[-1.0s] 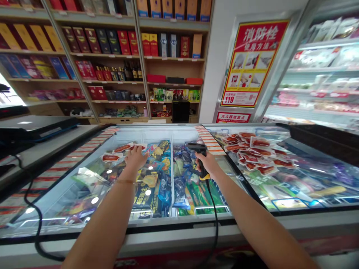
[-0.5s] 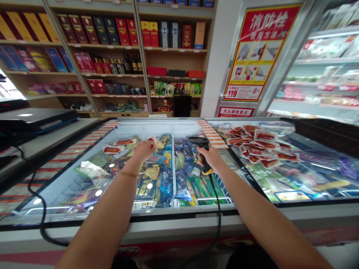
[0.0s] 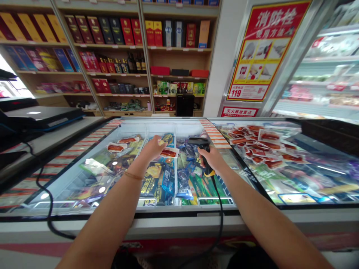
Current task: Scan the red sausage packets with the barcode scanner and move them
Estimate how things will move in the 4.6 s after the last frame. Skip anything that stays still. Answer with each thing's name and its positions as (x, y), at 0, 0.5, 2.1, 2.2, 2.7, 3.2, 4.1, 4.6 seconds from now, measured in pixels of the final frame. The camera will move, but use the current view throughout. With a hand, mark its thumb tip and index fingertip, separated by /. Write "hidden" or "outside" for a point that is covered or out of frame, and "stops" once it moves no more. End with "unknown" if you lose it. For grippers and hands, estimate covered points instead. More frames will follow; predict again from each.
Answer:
black barcode scanner: (203, 148) (201, 149) (197, 150) (197, 150) (195, 150) (188, 155) (189, 154) (228, 138)
red sausage packet: (168, 152) (172, 149) (176, 153) (176, 153) (173, 148) (170, 142) (170, 142) (193, 136)
left hand: (166, 145)/(161, 140) (163, 149)/(160, 152) (169, 152)/(165, 149) (169, 152)/(165, 149) (167, 149)/(165, 148) (163, 143)/(160, 144) (163, 143)/(160, 143) (186, 137)/(185, 137)
right hand: (197, 150)/(201, 150) (196, 151)/(198, 152) (193, 156)/(195, 156) (193, 156)/(195, 156) (192, 158)/(195, 158) (186, 165)/(188, 164) (187, 164)/(189, 163) (223, 143)/(225, 144)

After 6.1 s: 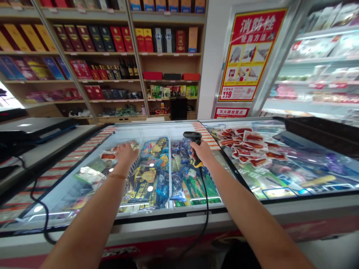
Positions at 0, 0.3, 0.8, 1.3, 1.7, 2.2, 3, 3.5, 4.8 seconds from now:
black barcode scanner: (195, 140) (191, 149) (191, 149) (190, 149) (188, 151) (187, 153) (179, 157) (183, 153) (261, 135)
red sausage packet: (122, 148) (122, 148) (162, 150) (159, 149) (161, 153) (163, 149) (160, 143) (161, 144) hidden
left hand: (138, 149)/(132, 144) (139, 149)/(132, 147) (158, 146)/(158, 144) (161, 151)/(159, 146) (157, 155)/(156, 149) (157, 153)/(156, 152) (153, 144)/(152, 144) (155, 145)/(155, 145) (214, 128)/(211, 125)
right hand: (190, 144)/(193, 146) (187, 154)/(189, 154) (187, 153)/(189, 153) (186, 155)/(188, 155) (185, 157)/(188, 157) (184, 158)/(186, 159) (178, 165)/(179, 164) (180, 161)/(182, 160) (254, 138)/(257, 141)

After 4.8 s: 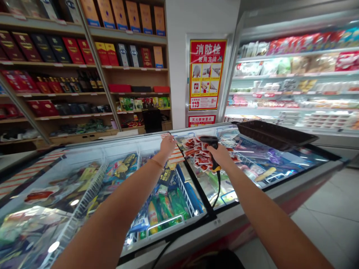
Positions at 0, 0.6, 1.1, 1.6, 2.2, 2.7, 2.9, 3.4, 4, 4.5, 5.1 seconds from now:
black barcode scanner: (211, 145) (147, 162) (143, 174) (142, 175) (138, 176) (138, 176) (137, 176) (123, 186) (122, 188) (134, 177) (227, 152)
red sausage packet: (39, 196) (29, 200) (73, 184) (84, 181) (98, 178) (103, 177) (104, 175) (102, 173) (103, 173) (109, 171) (196, 145)
left hand: (175, 142)/(173, 138) (72, 181)/(54, 182) (74, 181)/(67, 180) unknown
right hand: (206, 148)/(209, 151) (144, 168)/(147, 169) (139, 179)/(144, 179) (138, 181)/(142, 181) (135, 184)/(139, 183) (134, 186)/(138, 185) (132, 186)/(137, 184) (120, 199)/(125, 195) (119, 201)/(123, 199) (130, 187)/(134, 186) (219, 156)/(223, 158)

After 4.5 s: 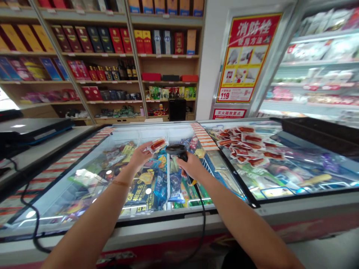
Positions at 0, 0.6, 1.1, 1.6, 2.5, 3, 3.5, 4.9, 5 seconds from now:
black barcode scanner: (180, 153) (280, 144) (282, 147) (268, 146) (200, 150) (164, 152) (148, 147) (158, 151) (158, 151)
red sausage packet: (157, 145) (238, 133) (241, 135) (227, 142) hidden hidden hidden hidden hidden
left hand: (157, 155)/(154, 143) (235, 140)/(235, 130) (241, 143)/(247, 137) (218, 147)/(222, 142) (159, 157)/(165, 160) (166, 153)/(171, 154) (149, 146)/(150, 152) (161, 154)/(159, 161) (160, 154)/(159, 161)
right hand: (177, 161)/(179, 161) (270, 147)/(273, 150) (273, 150)/(275, 152) (258, 149)/(262, 151) unknown

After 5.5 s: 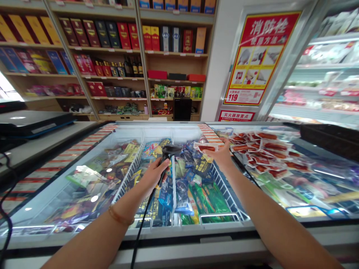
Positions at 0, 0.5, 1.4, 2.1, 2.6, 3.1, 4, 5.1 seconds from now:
black barcode scanner: (168, 155) (169, 155) (160, 144) (166, 148) (169, 148) (169, 148) (170, 149) (180, 155)
red sausage packet: (208, 147) (213, 140) (208, 143) (200, 143) (198, 146) (192, 149) (201, 140) (203, 139)
left hand: (171, 159)/(168, 166) (172, 160)/(168, 166) (165, 155)/(162, 158) (169, 158)/(167, 163) (170, 160)/(168, 164) (170, 159)/(169, 162) (171, 160)/(170, 166) (181, 168)/(180, 167)

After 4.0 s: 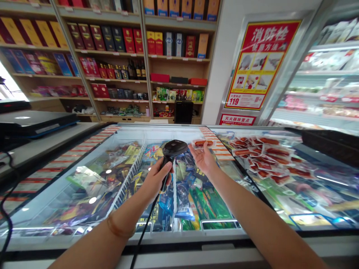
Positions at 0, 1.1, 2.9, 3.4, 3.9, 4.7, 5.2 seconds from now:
black barcode scanner: (172, 152) (182, 158) (114, 137) (158, 143) (165, 147) (163, 147) (166, 149)
red sausage packet: (203, 143) (204, 143) (136, 142) stops
red sausage packet: hidden hidden hidden hidden (267, 140) (192, 150) (193, 160)
left hand: (173, 163)/(172, 169) (183, 171)/(182, 170) (121, 139)/(122, 146) (160, 152)/(158, 156) (166, 157)/(163, 160) (165, 156)/(162, 161) (167, 158)/(166, 160)
right hand: (205, 140)/(198, 142) (206, 140)/(198, 140) (164, 137)/(163, 137) (262, 137)/(263, 131) (266, 144)/(267, 136) (192, 156)/(192, 147) (199, 163)/(199, 158)

